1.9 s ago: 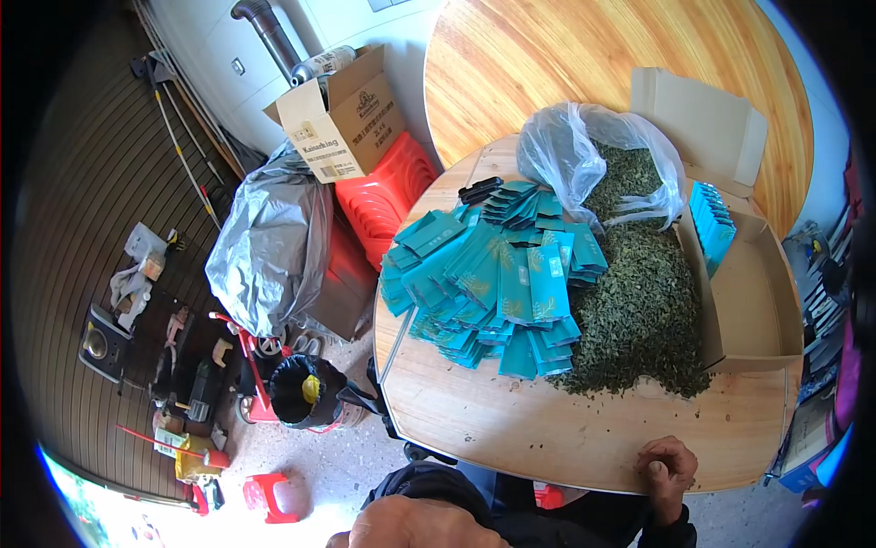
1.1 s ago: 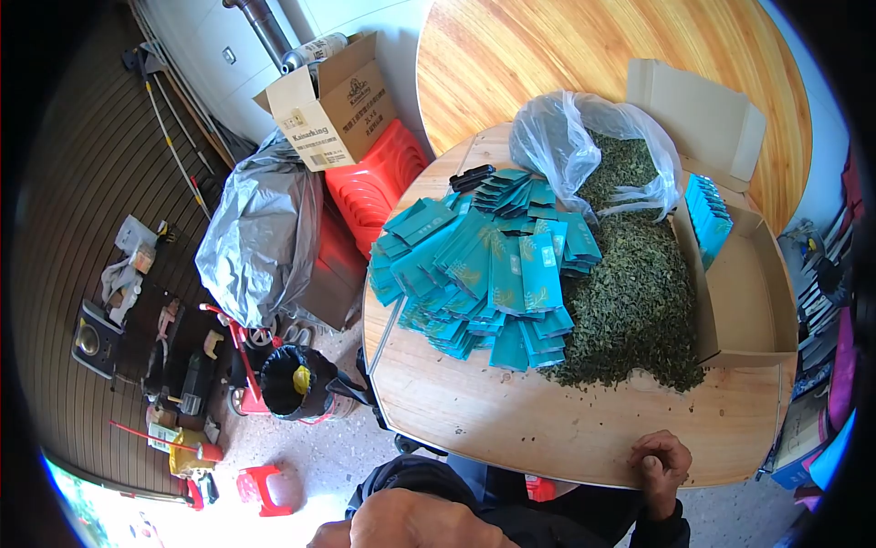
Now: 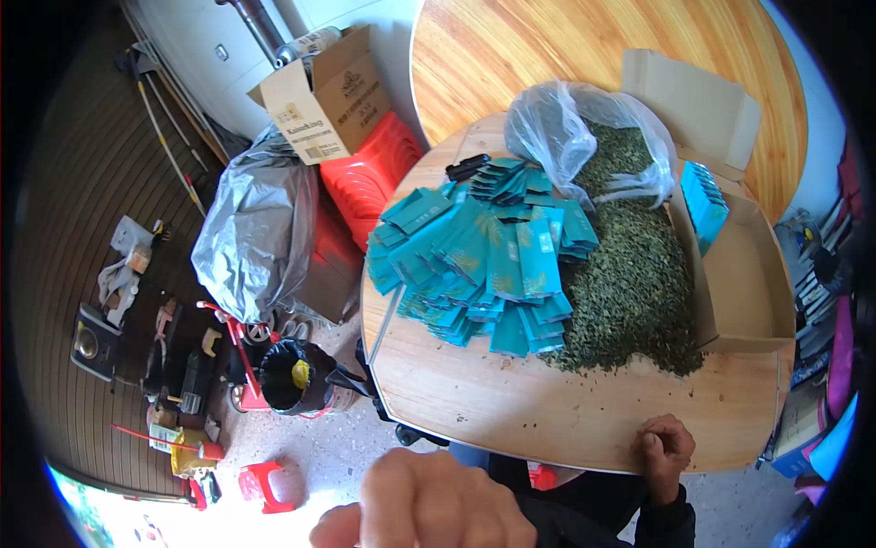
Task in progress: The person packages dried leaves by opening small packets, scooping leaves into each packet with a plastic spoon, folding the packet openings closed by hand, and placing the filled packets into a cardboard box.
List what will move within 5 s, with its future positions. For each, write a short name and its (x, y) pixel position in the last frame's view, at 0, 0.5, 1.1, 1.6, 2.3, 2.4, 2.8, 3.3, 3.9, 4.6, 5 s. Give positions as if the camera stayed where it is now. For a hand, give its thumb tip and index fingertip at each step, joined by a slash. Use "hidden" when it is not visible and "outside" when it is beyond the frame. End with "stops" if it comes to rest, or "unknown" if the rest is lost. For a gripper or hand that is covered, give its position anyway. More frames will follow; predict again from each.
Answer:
teal foil packet: (538, 258) (538, 258) (538, 258) (534, 246) (534, 242) (535, 243) (562, 229) (601, 407) (609, 381) (601, 403) (599, 414)
left hand: (311, 543)/outside (291, 412)/(346, 425) (356, 321)/(391, 310) (363, 492)/(354, 469) (386, 460)/(385, 462) (398, 475)/(390, 467) (397, 483)/(388, 456) (551, 453)/(557, 378) (599, 400)/(611, 356) (594, 426)/(611, 383) (595, 437)/(603, 406)
right hand: (649, 435)/(650, 432) (601, 347)/(609, 332) (557, 296)/(553, 279) (555, 283)/(556, 281) (554, 282)/(555, 276) (551, 278)/(554, 281) (594, 255)/(591, 248) (647, 419)/(649, 420) (650, 383)/(649, 381) (624, 430)/(622, 405) (622, 426)/(621, 409)

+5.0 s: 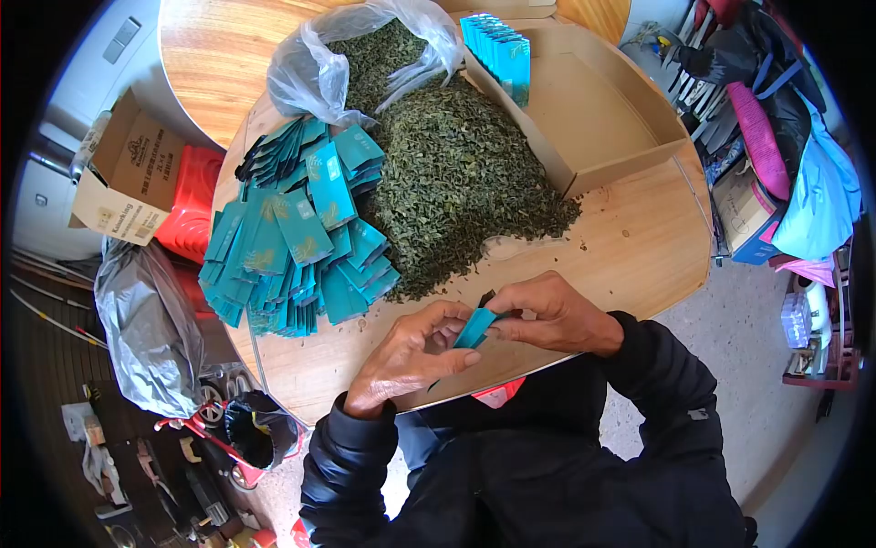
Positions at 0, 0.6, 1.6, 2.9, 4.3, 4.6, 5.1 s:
teal foil packet: (475, 327) (457, 319) (414, 294) (435, 291) (468, 277) stops
clear plastic spoon: (509, 256) (509, 256) (517, 244) (490, 240) (495, 256) (490, 256) (501, 244)
left hand: (476, 358)/(474, 318) (472, 346)/(461, 307) (391, 307)/(434, 299) (423, 323)/(432, 291) (486, 308)/(449, 275) stops
right hand: (498, 335)/(482, 318) (487, 333)/(473, 315) (553, 253)/(549, 243) (519, 249)/(515, 237) (521, 248)/(514, 239) (501, 242)/(499, 245) (536, 206)/(533, 215)

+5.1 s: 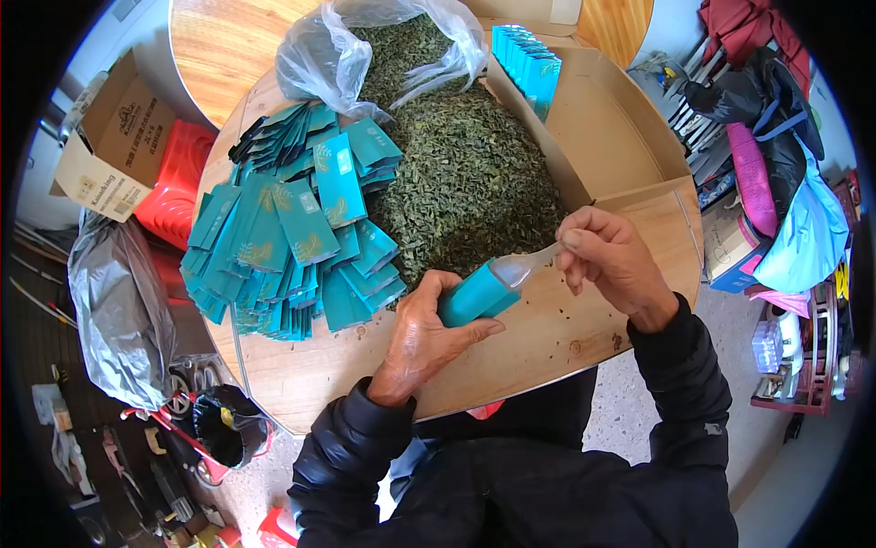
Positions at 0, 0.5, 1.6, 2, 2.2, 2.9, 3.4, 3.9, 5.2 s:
teal foil packet: (479, 295) (474, 291) (472, 289) (472, 288) (473, 290) (476, 300) (473, 293) (461, 279) (479, 298)
clear plastic spoon: (524, 264) hidden (570, 242) (551, 246) (539, 256) (516, 277) (543, 255) (557, 243) (516, 286)
left hand: (497, 327)/(461, 291) (485, 322)/(461, 291) (485, 320)/(461, 291) (480, 319)/(459, 289) (481, 321)/(459, 289) (492, 335)/(467, 291) (483, 330)/(462, 286) (470, 314)/(455, 286) (487, 336)/(466, 291)
right hand: (565, 231)/(559, 239) (635, 253)/(637, 261) (591, 257)/(595, 249) (597, 256)/(601, 247) (591, 258)/(591, 249) (536, 244)/(535, 254) (594, 219)/(589, 229) (581, 248)/(588, 242) (543, 275)/(542, 267)

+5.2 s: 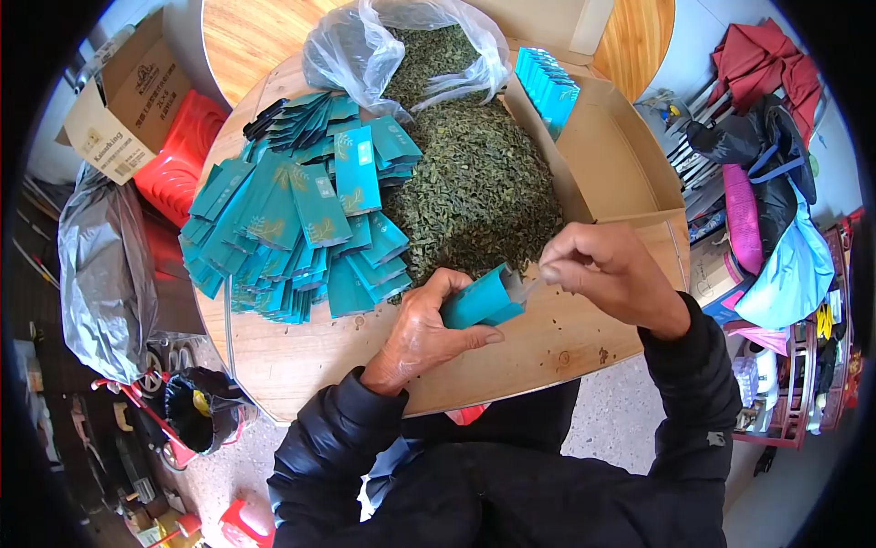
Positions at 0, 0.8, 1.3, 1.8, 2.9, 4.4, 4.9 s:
teal foil packet: (483, 299) (470, 280) (467, 272) (474, 282) (480, 292) (546, 314) (533, 311)
clear plastic spoon: (527, 286) (562, 263) (530, 257) (553, 247) (532, 283) (531, 268) (531, 268)
left hand: (487, 336)/(472, 291) (479, 312)/(463, 284) (470, 304)/(458, 283) (483, 311)/(465, 284) (487, 327)/(466, 285) (509, 358)/(510, 291) (512, 330)/(520, 290)
right hand: (553, 278)/(553, 271) (612, 235)/(607, 242) (559, 243)/(562, 243) (593, 264)/(598, 256) (592, 321)/(578, 302) (550, 335)/(554, 302) (538, 327)/(546, 295)

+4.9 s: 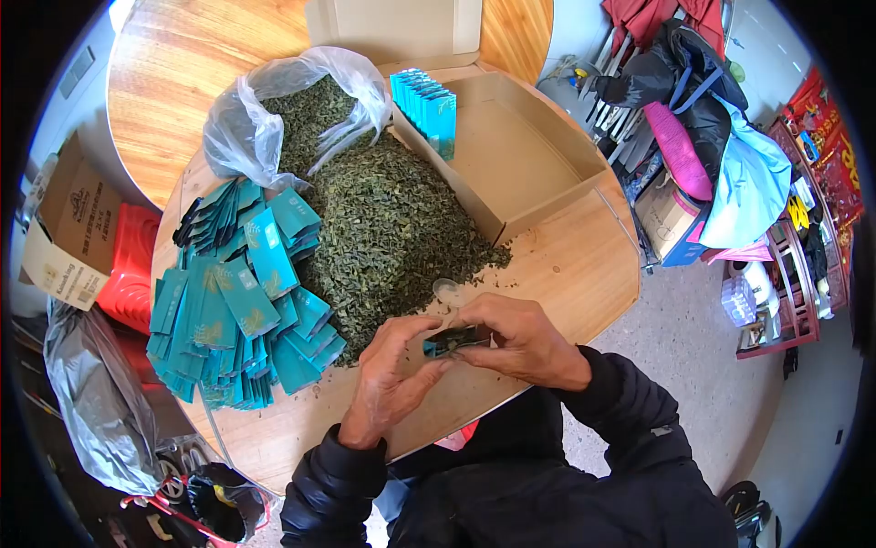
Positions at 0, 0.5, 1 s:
left hand: (444, 362)/(436, 324) (436, 357)/(432, 332) (428, 351)/(428, 333)

